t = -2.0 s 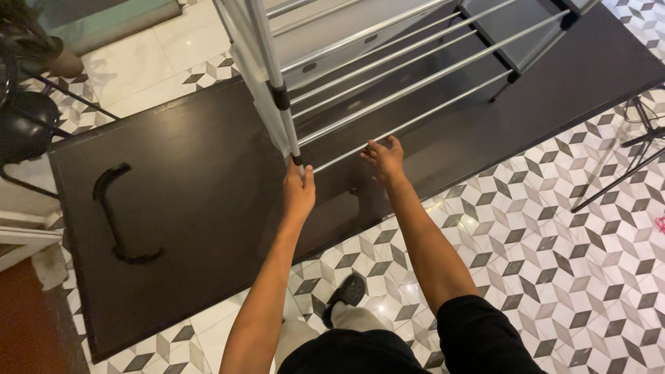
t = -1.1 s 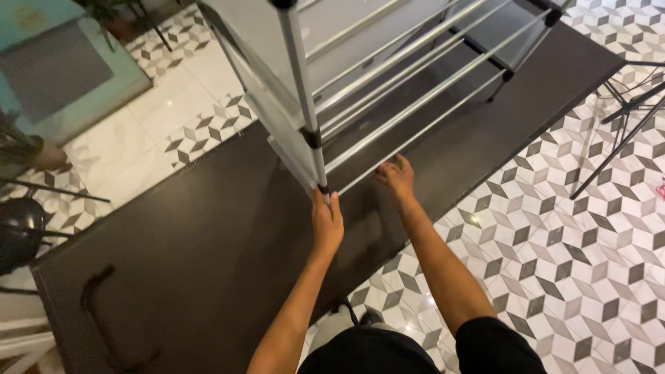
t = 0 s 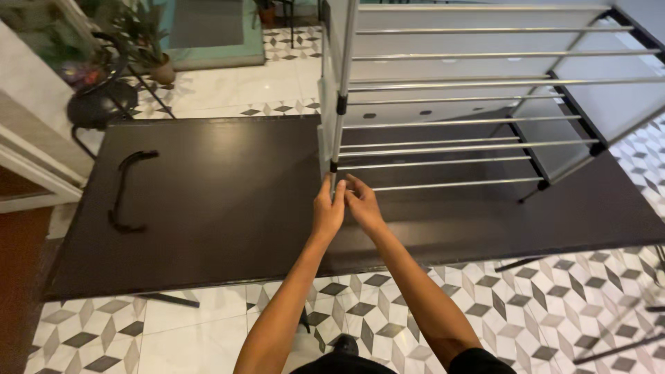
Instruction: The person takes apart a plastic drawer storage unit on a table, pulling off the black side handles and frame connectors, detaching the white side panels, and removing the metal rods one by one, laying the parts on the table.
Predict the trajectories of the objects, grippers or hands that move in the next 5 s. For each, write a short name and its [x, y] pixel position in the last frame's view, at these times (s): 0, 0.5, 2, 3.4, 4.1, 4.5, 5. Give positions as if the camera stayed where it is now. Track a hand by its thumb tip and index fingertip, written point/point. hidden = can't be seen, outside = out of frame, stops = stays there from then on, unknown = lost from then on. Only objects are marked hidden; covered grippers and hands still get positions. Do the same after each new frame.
left hand: [342, 181]/[330, 170] [337, 151]/[330, 137] outside outside outside outside outside
right hand: [344, 188]/[346, 173] [347, 145]/[348, 128] outside outside outside outside outside

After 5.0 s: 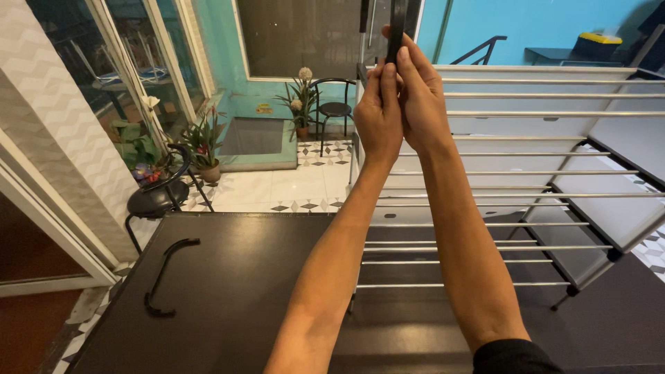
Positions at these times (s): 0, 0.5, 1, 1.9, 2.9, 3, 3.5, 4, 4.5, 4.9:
black curved plastic handle: [397, 19] [401, 20] [409, 22] [409, 22] outside outside [463, 9] outside outside outside
left hand: [390, 71]/[396, 63] [386, 84]/[397, 76] [375, 111]/[387, 99] [352, 58]/[359, 47] [372, 42]/[387, 49] [371, 42]/[384, 46] [371, 43]/[384, 49] [373, 42]/[387, 47] [370, 41]/[385, 44] [366, 40]/[379, 47]
right hand: [404, 52]/[391, 30] [399, 71]/[387, 53] [397, 106]/[402, 80] [369, 51]/[370, 36] [391, 39]/[388, 34] [389, 40]/[386, 32] [381, 39]/[384, 31] stops

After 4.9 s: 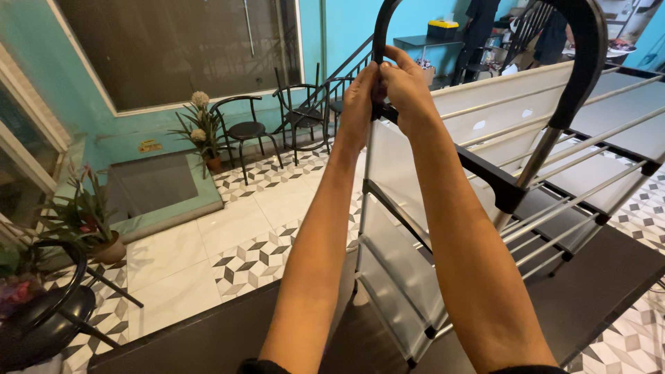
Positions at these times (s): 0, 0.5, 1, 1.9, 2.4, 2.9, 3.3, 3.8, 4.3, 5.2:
black curved plastic handle: [566, 6] [572, 15] [574, 19] [587, 25] [583, 29] [582, 44] [582, 44] [587, 52] [560, 59] [544, 37]
left hand: [372, 65]/[388, 71] [371, 63]/[386, 62] [371, 56]/[385, 59] [373, 50]/[386, 49] [371, 49]/[383, 46] [390, 83]/[386, 61] [460, 128]/[458, 98] [558, 111]/[555, 83] [544, 98]/[536, 85] [532, 88]/[506, 65]
right hand: [383, 64]/[376, 51] [381, 70]/[375, 50] [378, 69]/[373, 45] [380, 65]/[378, 34] [380, 67]/[382, 32] [393, 83]/[395, 59] [473, 146]/[467, 116] [597, 129]/[585, 118] [584, 90]/[573, 72] [561, 68]/[528, 70]

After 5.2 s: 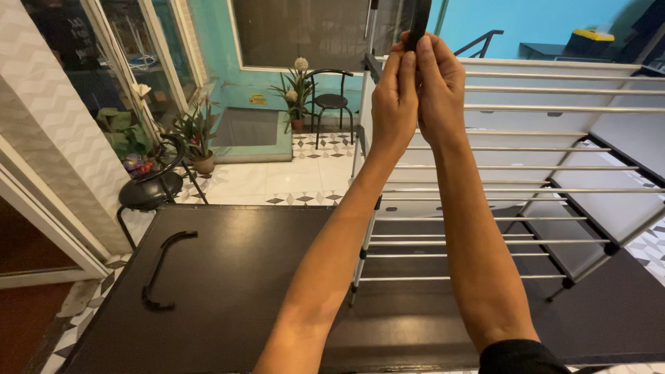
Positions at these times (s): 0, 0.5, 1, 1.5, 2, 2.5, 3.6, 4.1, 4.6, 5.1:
black curved plastic handle: [420, 15] [422, 15] [425, 16] [404, 17] [350, 19] [366, 9] [387, 14] [390, 18] [375, 7] outside
left hand: [410, 57]/[412, 40] [413, 52]/[415, 43] [396, 59]/[420, 54] [414, 18]/[419, 15] [352, 48]/[358, 30] [346, 57]/[343, 31] [335, 93]/[316, 64] [339, 74]/[331, 48] [361, 16]/outside [383, 1]/[380, 13]
right hand: [426, 42]/[405, 41] [429, 35]/[406, 36] [435, 28]/[411, 28] [407, 37]/[403, 27] [373, 48]/[365, 23] [378, 29]/[379, 19] [383, 15]/[383, 20] [387, 20]/[389, 16] [381, 16]/[386, 11] [377, 10]/[383, 7]

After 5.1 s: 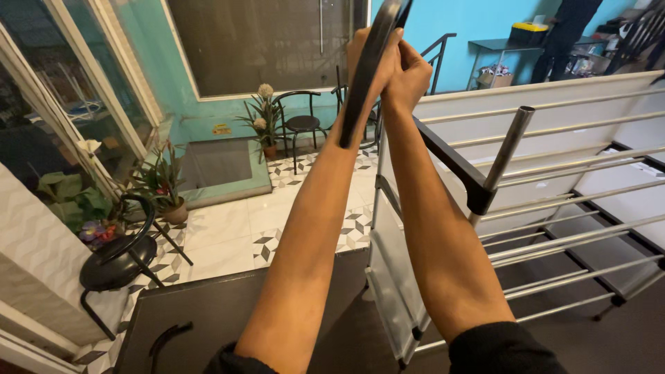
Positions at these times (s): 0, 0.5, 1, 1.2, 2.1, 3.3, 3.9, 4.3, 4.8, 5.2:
black curved plastic handle: [382, 23] [400, 30] [385, 40] [364, 56] [353, 160] [351, 276] [348, 320] [331, 343] outside outside
left hand: [398, 29]/[392, 42] [386, 23]/[386, 13] [351, 57]/[348, 51] [339, 87]/[337, 82] [324, 164]/[321, 157] [357, 335]/[363, 329] outside outside outside outside
right hand: [392, 39]/[394, 34] [383, 42]/[382, 52] [374, 56]/[382, 44] [376, 80]/[382, 57] [368, 165]/[354, 148] [357, 275]/[351, 253] [355, 332]/[347, 312] [339, 358]/[335, 342] outside outside

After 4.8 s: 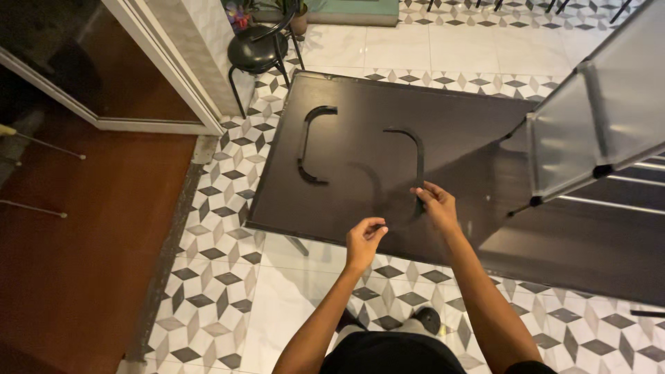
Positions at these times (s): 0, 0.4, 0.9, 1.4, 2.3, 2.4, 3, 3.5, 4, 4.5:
black curved plastic handle: [420, 171] [382, 174] [377, 151] [376, 142] [333, 135] [331, 135] [325, 130] [324, 122] stops
black curved plastic handle: [306, 142] [306, 142] [306, 142] [306, 142] [311, 128] [311, 129] [316, 127] [315, 122] stops
left hand: [385, 228]/[382, 221] [345, 226]/[343, 218] [339, 195]/[337, 188] [340, 178]/[323, 154] [323, 168]/[312, 145] [320, 168]/[311, 144] [317, 164]/[313, 144] [315, 159]/[311, 139] [319, 162]/[308, 136] [335, 196]/[334, 174]
right hand: [420, 189]/[421, 182] [386, 190]/[389, 184] [379, 166]/[382, 162] [379, 156]/[382, 152] [336, 151]/[342, 148] [334, 149]/[341, 147] [326, 146]/[333, 144] [325, 138]/[331, 138] [342, 141]/[345, 139] [366, 172]/[372, 156]

